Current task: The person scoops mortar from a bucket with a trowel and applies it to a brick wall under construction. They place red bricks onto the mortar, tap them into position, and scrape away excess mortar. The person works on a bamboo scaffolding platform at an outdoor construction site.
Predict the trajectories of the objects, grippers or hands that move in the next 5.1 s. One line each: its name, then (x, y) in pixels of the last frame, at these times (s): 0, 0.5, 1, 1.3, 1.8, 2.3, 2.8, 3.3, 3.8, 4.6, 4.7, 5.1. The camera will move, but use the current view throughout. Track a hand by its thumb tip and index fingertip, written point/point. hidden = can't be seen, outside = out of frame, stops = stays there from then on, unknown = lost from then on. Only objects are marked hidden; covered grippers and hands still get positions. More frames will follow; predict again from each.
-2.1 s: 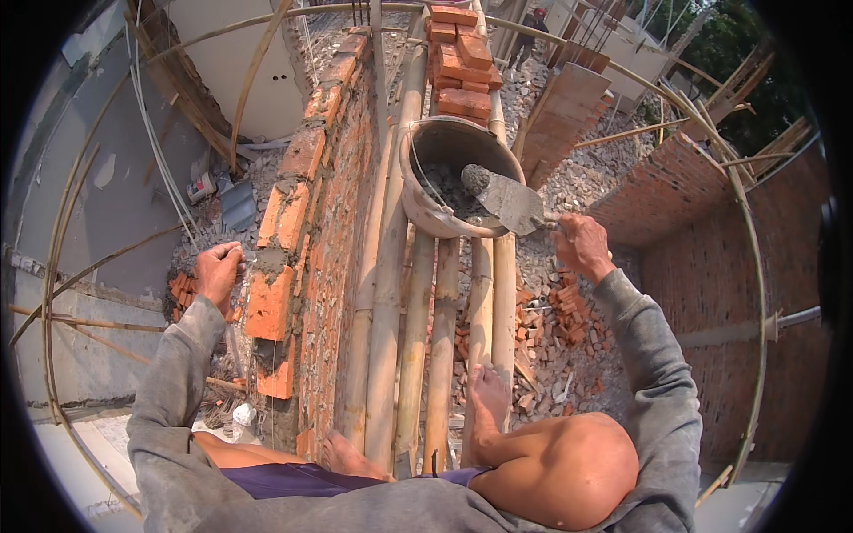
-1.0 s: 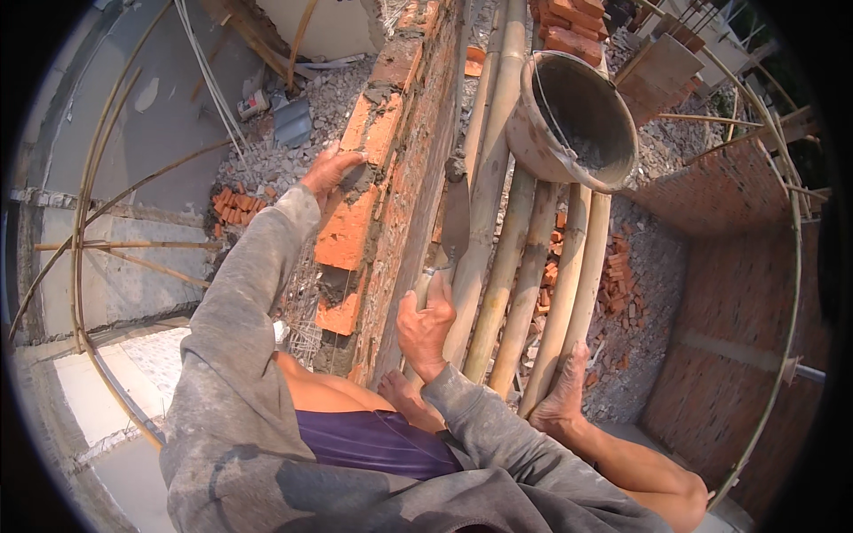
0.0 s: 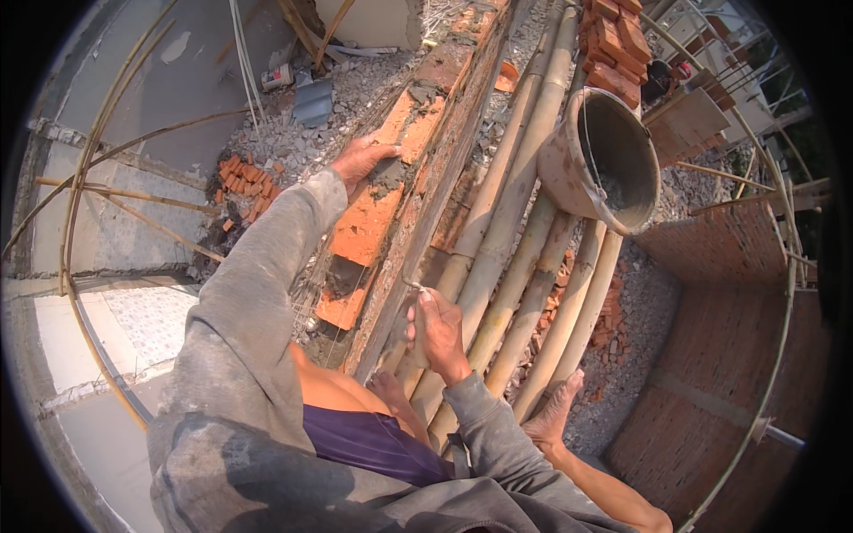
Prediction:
steel trowel with wooden handle: (405, 253) (458, 245) (437, 191) (424, 217) (644, 196) (491, 217) (423, 242) (414, 232) (425, 228) (427, 274) (442, 251) (438, 225)
left hand: (399, 147)/(395, 143) (397, 149)/(375, 133) (382, 194)/(364, 171) (384, 192)/(366, 168) (368, 183)/(355, 164) (375, 215)/(365, 186) (370, 213)/(360, 185) (368, 214)/(362, 189) (370, 217)/(353, 179) (371, 220)/(362, 187) stops
right hand: (421, 294)/(407, 299) (462, 289)/(451, 294) (413, 240)/(419, 244) (394, 277)/(405, 281) (580, 259)/(580, 256) (459, 269)/(456, 273) (396, 279)/(396, 288) (395, 273)/(396, 284) (427, 257)/(419, 273) (415, 325)/(414, 328) (420, 305)/(418, 304) (420, 279)/(419, 278)

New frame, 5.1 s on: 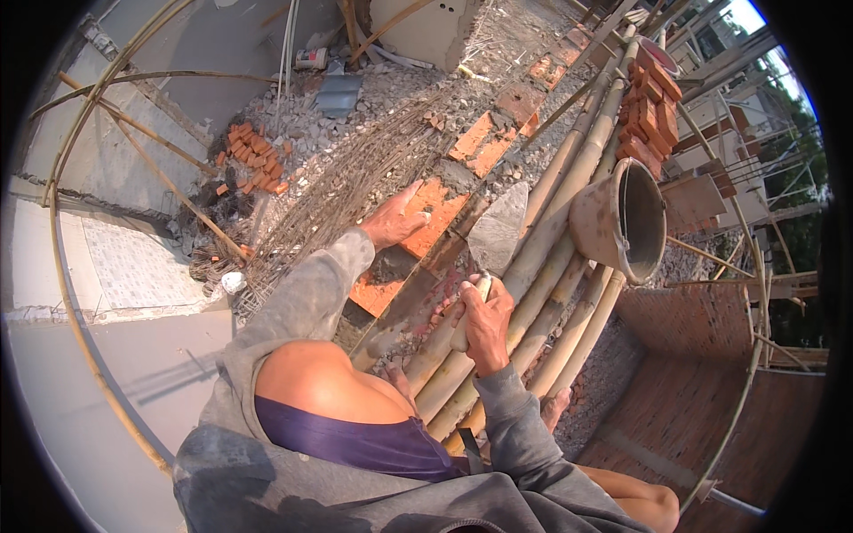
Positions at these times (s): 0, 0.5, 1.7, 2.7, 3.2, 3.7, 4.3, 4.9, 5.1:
steel trowel with wooden handle: (496, 237) (433, 220) (528, 133) (621, 125) (666, 227) (626, 253) stops
left hand: (429, 218)/(418, 183) (406, 208)/(406, 206) (467, 369)/(472, 349) (414, 370)/(405, 368) (468, 384)/(483, 363) (407, 345)/(433, 316) (510, 347)/(524, 313) (536, 346)/(538, 313) (606, 317)/(598, 279)
right hand: (469, 281)/(465, 281) (431, 261)/(426, 265) (581, 173)/(581, 157) (687, 166)/(692, 159) (696, 250)/(698, 247) (649, 277)/(655, 277) (647, 264)/(649, 253) (644, 265)/(642, 254) (644, 261)/(642, 255)

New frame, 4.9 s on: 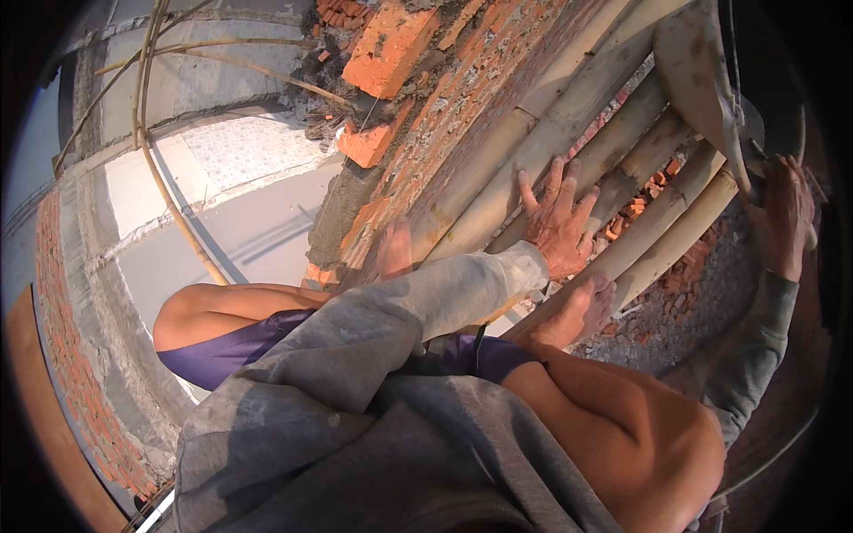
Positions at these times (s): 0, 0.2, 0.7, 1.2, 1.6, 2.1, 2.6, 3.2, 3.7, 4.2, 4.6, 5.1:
steel trowel with wooden handle: (750, 140) (749, 135) (757, 133) (743, 136) (732, 91) (733, 154) (725, 211) (687, 253) (640, 228) (738, 178) (694, 180) (764, 149)
tan mortar bucket: (726, 80) (726, 80) (726, 80) (726, 80) (722, 93) (692, 158) (693, 180) (686, 184) (681, 179) (669, 129) (671, 141) (690, 173)
left hand: (590, 233)/(599, 185) (692, 233)/(689, 160) (608, 184)/(579, 104) (725, 146)/(683, 46) (674, 105)/(672, 59) (662, 136)/(694, 71) (660, 143)/(708, 88) (665, 266)/(733, 226) (649, 189)/(695, 112) (611, 93)/(636, 43) (613, 96)/(641, 60) (664, 148)/(697, 84)
right hand: (774, 179)/(774, 158) (774, 170)/(774, 160) (782, 169)/(789, 158) (769, 184)/(776, 185) (757, 153)/(758, 147) (748, 218)/(755, 213) (740, 289)/(746, 289) (687, 279)/(693, 275) (638, 239)/(636, 253) (735, 272)/(743, 268) (702, 295)/(712, 276) (767, 252)/(773, 246)

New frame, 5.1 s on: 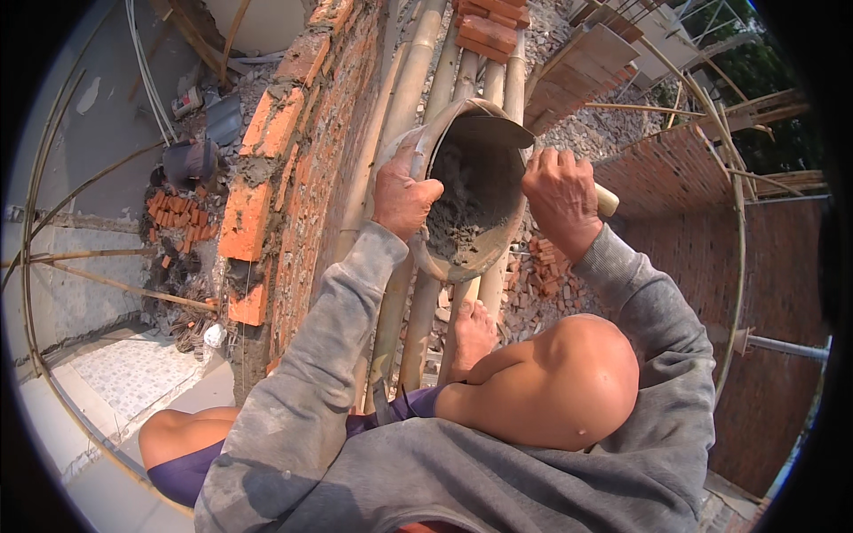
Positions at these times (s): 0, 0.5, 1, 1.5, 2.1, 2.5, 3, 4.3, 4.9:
steel trowel with wooden handle: (496, 135) (495, 209) (450, 267) (486, 215) (458, 196) (459, 189) (407, 267) (188, 294) (285, 73)
tan mortar bucket: (464, 191) (465, 196) (467, 201) (454, 179) (439, 172) (437, 181) (375, 264) (171, 348) (215, 143)
right hand: (543, 182)/(544, 175) (536, 238)/(538, 229) (471, 270)/(479, 280) (521, 229)/(516, 252) (487, 223)/(506, 220) (529, 211)/(535, 216) (601, 487)/(598, 490) (721, 213)/(714, 220) outside

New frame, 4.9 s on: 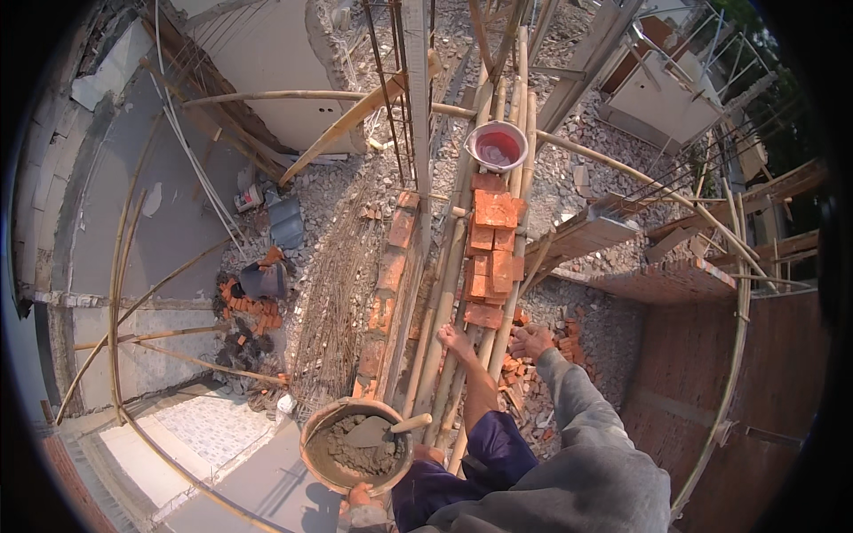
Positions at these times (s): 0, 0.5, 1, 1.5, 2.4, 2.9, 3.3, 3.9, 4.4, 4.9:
steel trowel with wooden handle: (377, 432) (424, 400) (410, 415) (410, 407) (516, 299) (524, 309) hidden hidden hidden (462, 315)
tan mortar bucket: (356, 446) (393, 415) (385, 438) (382, 427) (438, 301) (438, 308) (440, 312) (444, 309) (440, 311) (442, 326)
red water bucket with pale rim: (497, 147) (497, 147) (500, 148) (501, 149) (492, 211) (485, 226) (483, 233) (491, 232) (486, 243) (501, 221)
left hand: (365, 482)/(370, 483) (393, 457)/(394, 454) (400, 467)/(399, 464) (388, 457)/(385, 456) (435, 331)/(430, 331) (435, 342)/(429, 334) (440, 348)/(438, 340) (440, 355)/(439, 343) (437, 347)/(433, 341) (432, 376)/(430, 368)
right hand: (515, 328)/(515, 334) (505, 183)/(506, 193) (503, 163)/(503, 169) (512, 167)/(513, 167) (531, 249)/(528, 244) (525, 266)/(523, 261) (525, 272)/(524, 264) (535, 271)/(530, 265) (531, 279)/(529, 276) (541, 257)/(534, 254)

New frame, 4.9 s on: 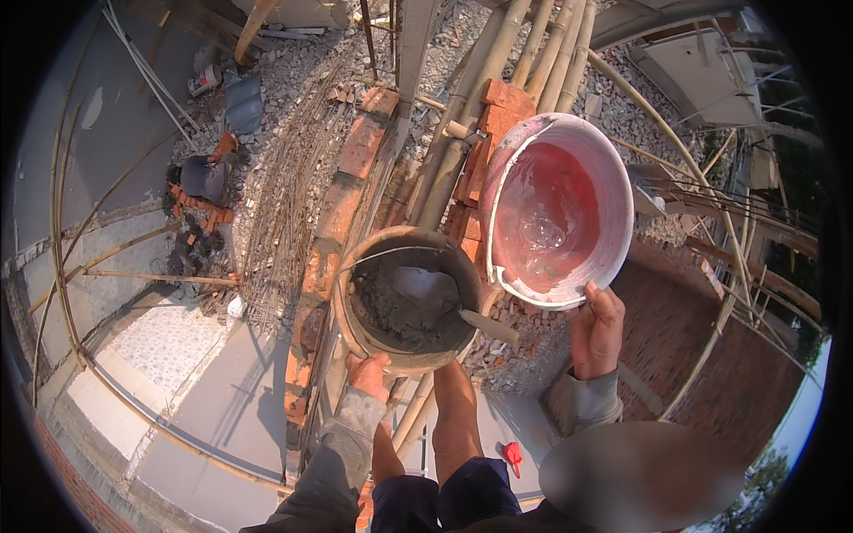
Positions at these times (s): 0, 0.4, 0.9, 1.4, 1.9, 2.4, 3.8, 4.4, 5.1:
steel trowel with wooden handle: (437, 296) (384, 365) (376, 406) (403, 393) (410, 387) (357, 421) (276, 359) (286, 224) (317, 351)
tan mortar bucket: (407, 298) (352, 377) (338, 422) (368, 410) (391, 409) (378, 415) (388, 441) (390, 437) (398, 414)
red water bucket with pale rim: (556, 211) (572, 99) (534, 52) (538, 62) stops
left hand: (384, 370)/(384, 358) (346, 428)/(339, 413) (346, 462)/(342, 448) (377, 454)/(373, 438) (406, 452)/(392, 443) (411, 450)/(401, 447) (403, 466)/(401, 463) (406, 467)/(398, 464) (413, 448)/(400, 445)
right hand: (594, 284)/(581, 268) (591, 140)/(589, 136) (550, 81)/(553, 84) (567, 104)/(578, 105) (448, 353)/(446, 336) (388, 429)/(382, 410) (283, 360)/(288, 352) (276, 225)/(279, 209) (356, 358)/(353, 347)

